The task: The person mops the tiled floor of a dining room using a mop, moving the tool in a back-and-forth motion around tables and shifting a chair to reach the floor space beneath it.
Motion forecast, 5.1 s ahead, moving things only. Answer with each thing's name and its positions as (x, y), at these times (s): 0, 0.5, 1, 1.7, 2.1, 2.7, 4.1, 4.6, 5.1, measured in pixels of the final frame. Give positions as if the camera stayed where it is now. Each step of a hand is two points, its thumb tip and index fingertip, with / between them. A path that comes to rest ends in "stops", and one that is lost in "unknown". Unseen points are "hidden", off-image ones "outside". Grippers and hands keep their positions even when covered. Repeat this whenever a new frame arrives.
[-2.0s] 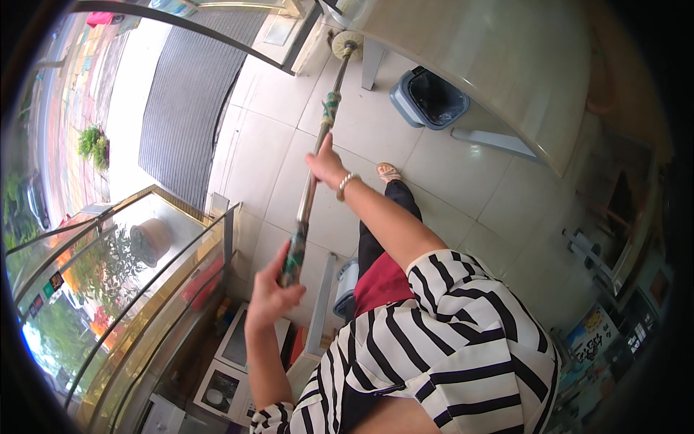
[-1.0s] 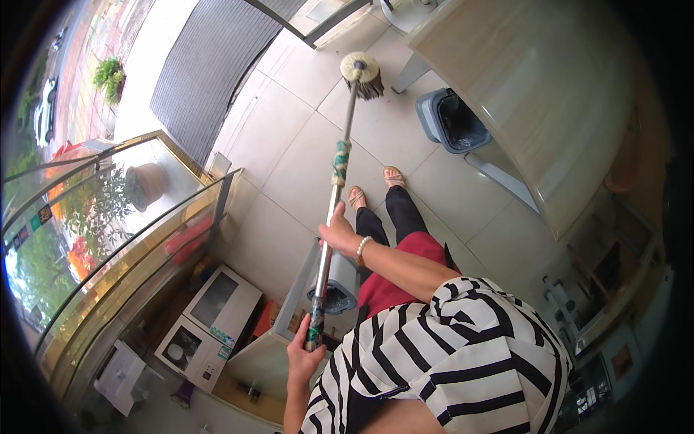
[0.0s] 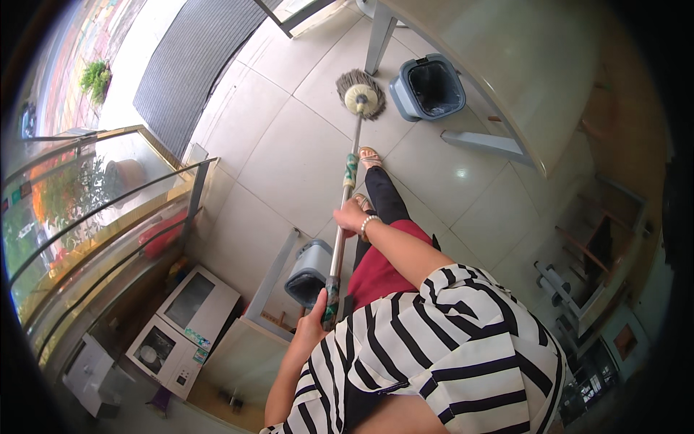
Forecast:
spin mop with metal handle: (350, 177) (366, 202) (376, 183) (367, 154) (416, 245) (432, 200) (484, 232) (348, 197) (409, 192)
left hand: (337, 324)/(321, 288) (328, 343)/(328, 303) (358, 344)/(348, 304) (429, 285)/(400, 256) (438, 357)/(420, 342) (480, 310)/(460, 289) (562, 295)/(548, 294) (435, 219)/(405, 210) (511, 238)/(487, 235)
right hand: (338, 213)/(346, 208) (346, 223)/(347, 229) (353, 212)/(358, 217) (360, 188)/(366, 160) (412, 274)/(407, 267) (423, 226)/(425, 202) (497, 243)/(495, 240) (367, 189)/(361, 183) (430, 188)/(438, 186)

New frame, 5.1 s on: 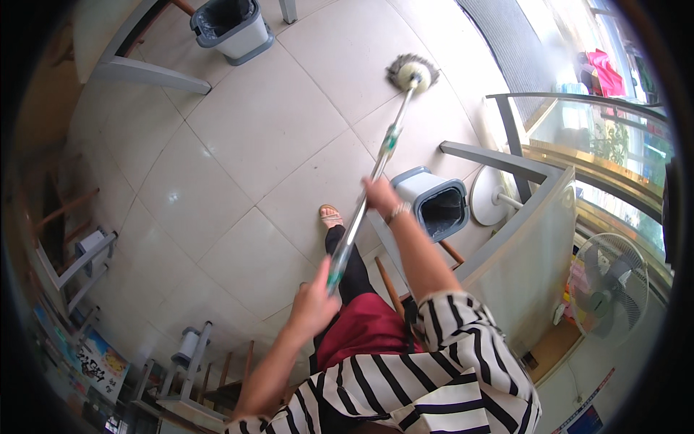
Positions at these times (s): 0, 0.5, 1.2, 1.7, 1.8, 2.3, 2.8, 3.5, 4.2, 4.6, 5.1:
spin mop with metal handle: (387, 148) (340, 220) (334, 148) (284, 331) (282, 350) (311, 258) (366, 198) (274, 363) (246, 305) (263, 323) (285, 373)
left hand: (333, 299)/(327, 259) (301, 367)/(292, 342) (352, 289)/(331, 261) (286, 422)/(275, 409) (281, 433)/(271, 421) (297, 364)/(289, 342) (332, 303)/(332, 277) (256, 433)/(251, 422) (276, 367)/(264, 352) (285, 406)/(271, 391) outside
right hand: (365, 179)/(366, 190) (319, 268)/(318, 274) (338, 167)/(348, 176) (284, 347)/(289, 347) (280, 365)/(282, 365) (304, 276)/(308, 273) (343, 227)/(346, 223) (268, 369)/(269, 368) (265, 312)/(268, 305) (288, 320)/(290, 314) (281, 388)/(285, 380)

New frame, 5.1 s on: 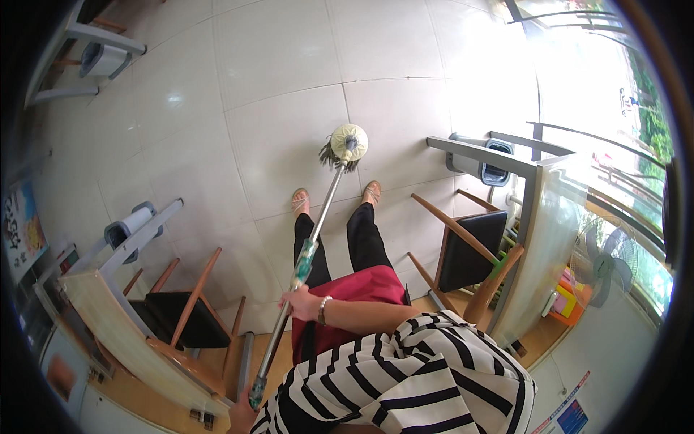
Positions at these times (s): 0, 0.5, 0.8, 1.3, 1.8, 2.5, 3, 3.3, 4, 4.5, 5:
spin mop with metal handle: (304, 266) (366, 202) (467, 120) (477, 107) (313, 223) (389, 205) (393, 226) (362, 261) (295, 205) (315, 225) (427, 237)
left hand: (261, 402)/(246, 383) (287, 344)/(281, 332) (417, 220)/(414, 190) (450, 183)/(452, 156) (257, 358)/(252, 331) (282, 307)/(296, 282) (331, 348)/(342, 314) (284, 365)/(297, 340) (263, 346)/(252, 318) (236, 353)/(239, 318) (344, 319)/(358, 287)
right hand: (283, 292)/(291, 283) (336, 229)/(338, 227) (438, 140)/(436, 141) (441, 123)/(448, 123) (292, 238)/(314, 225) (343, 222)/(362, 214) (362, 237)/(379, 230) (331, 272)/(351, 267) (277, 226)/(299, 210) (279, 238)/(305, 231) (387, 223)/(398, 226)

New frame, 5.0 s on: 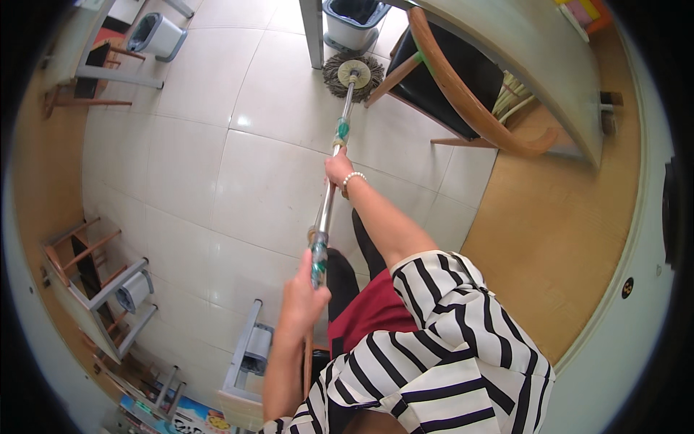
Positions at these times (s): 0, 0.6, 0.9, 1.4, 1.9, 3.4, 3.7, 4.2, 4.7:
spin mop with metal handle: (342, 135) (340, 254) (427, 244) (503, 224) (501, 244) (463, 199) (496, 123) (494, 99) (474, 105)
wooden chair with black seat: (447, 78) (447, 78) (447, 78) (436, 80) (406, 117) (317, 181) stops
left hand: (317, 291)/(305, 253) (280, 391)/(277, 358) (364, 362)/(371, 320) (497, 154)/(488, 131) (427, 228)/(420, 214) (434, 340)/(427, 303) (494, 227)/(487, 194) (492, 165)/(488, 146) (446, 177)/(445, 157)
right hand: (323, 164)/(343, 151) (306, 271)/(331, 260) (381, 243)/(384, 239) (501, 218)/(502, 225) (504, 234)/(503, 239) (446, 218)/(450, 223) (484, 136)/(484, 138) (487, 111)/(488, 112) (462, 110)/(462, 111)

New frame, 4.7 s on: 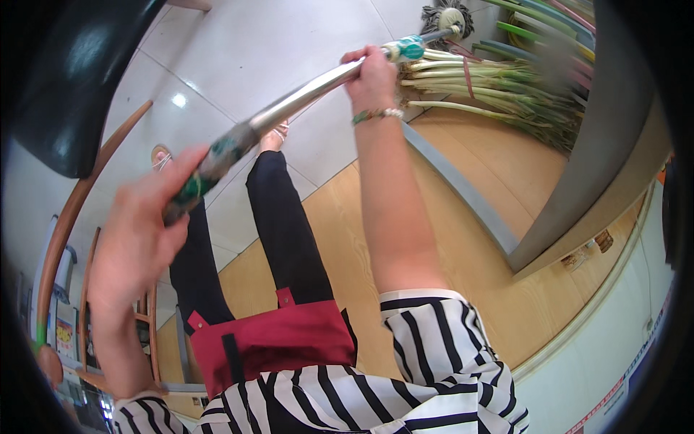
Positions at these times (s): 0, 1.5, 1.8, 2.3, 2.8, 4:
spin mop with metal handle: (397, 51) (357, 18) (421, 7) (431, 8) (399, 25) (183, 240)
left hand: (173, 210)/(199, 149) (153, 173)/(154, 119) (262, 46)/(297, 19) (341, 13)/(349, 13) (240, 138)/(268, 93) (199, 399)/(174, 377)
right hand: (370, 49)/(368, 52) (340, 33)/(339, 36) (409, 8)/(410, 11) (415, 8)/(416, 8) (395, 37)/(385, 46) (168, 283)/(180, 269)

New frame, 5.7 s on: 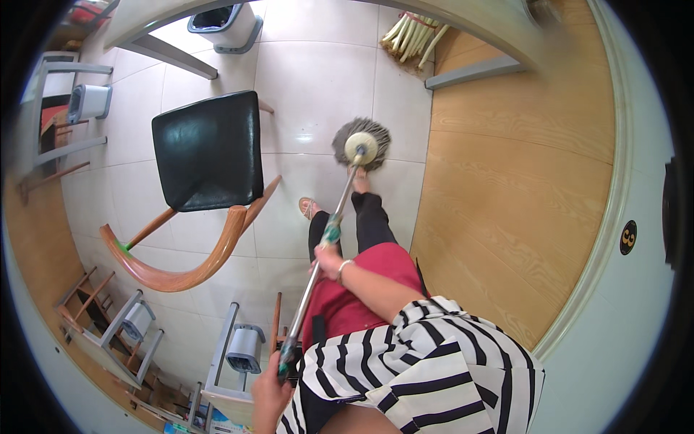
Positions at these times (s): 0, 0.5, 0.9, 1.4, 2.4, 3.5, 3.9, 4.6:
spin mop with metal handle: (331, 235) (350, 203) (394, 170) (394, 219) (297, 243) (353, 265) (325, 206) (322, 290)
left hand: (284, 382)/(276, 355) (284, 359)/(278, 334) (367, 315)/(362, 278) (314, 333)/(321, 302) (282, 391)/(261, 369) (264, 342)/(277, 317) (261, 341)/(251, 305) (274, 412)/(274, 386)
right hand: (314, 248)/(316, 251) (326, 226)/(331, 225) (368, 189)/(379, 183) (364, 228)/(361, 231) (282, 269)/(294, 265) (333, 258)/(335, 260) (311, 212)/(333, 204) (296, 280)/(310, 265)

